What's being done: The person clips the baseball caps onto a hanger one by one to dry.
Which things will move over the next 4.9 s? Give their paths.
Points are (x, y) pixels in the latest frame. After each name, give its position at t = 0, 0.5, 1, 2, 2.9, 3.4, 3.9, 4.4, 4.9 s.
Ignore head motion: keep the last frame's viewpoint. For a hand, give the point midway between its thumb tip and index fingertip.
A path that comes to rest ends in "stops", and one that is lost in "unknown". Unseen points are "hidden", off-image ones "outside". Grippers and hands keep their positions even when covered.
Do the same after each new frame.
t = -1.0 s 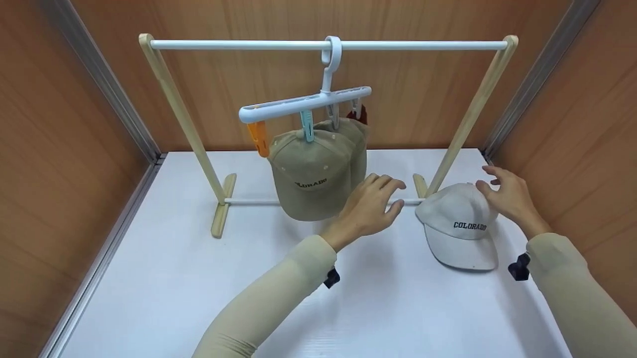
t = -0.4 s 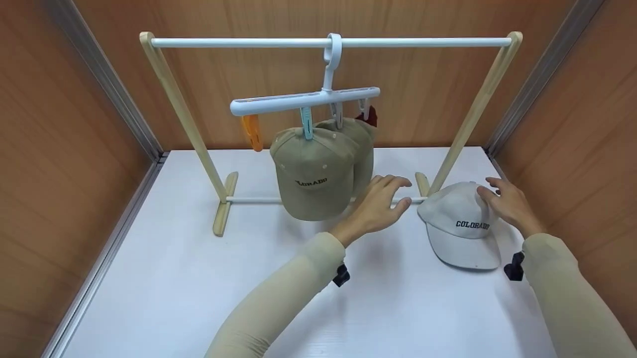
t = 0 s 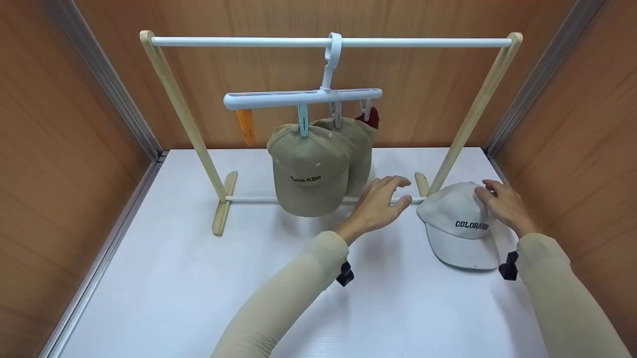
white baseball cap: (460, 224) (457, 221) (464, 216) (450, 215) (434, 216) (427, 220) (400, 227) (383, 235) (346, 238)
left hand: (407, 191) (400, 190) (403, 185) (395, 184) (391, 184) (384, 189) (360, 192) (338, 197) (305, 199)
right hand: (476, 184) (467, 183) (467, 177) (434, 174) (404, 174) (396, 181) (376, 188) (361, 195) (332, 200)

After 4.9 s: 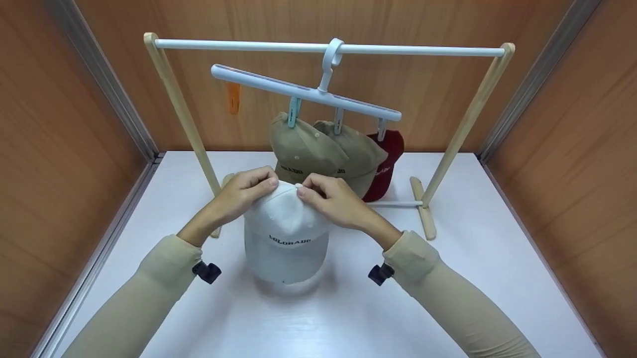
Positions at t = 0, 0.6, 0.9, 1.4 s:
white baseball cap: (287, 232) (268, 219) (256, 209) (243, 193)
left hand: (271, 187) (248, 174) (236, 164) (225, 146)
right hand: (295, 195) (272, 184) (260, 176) (249, 157)

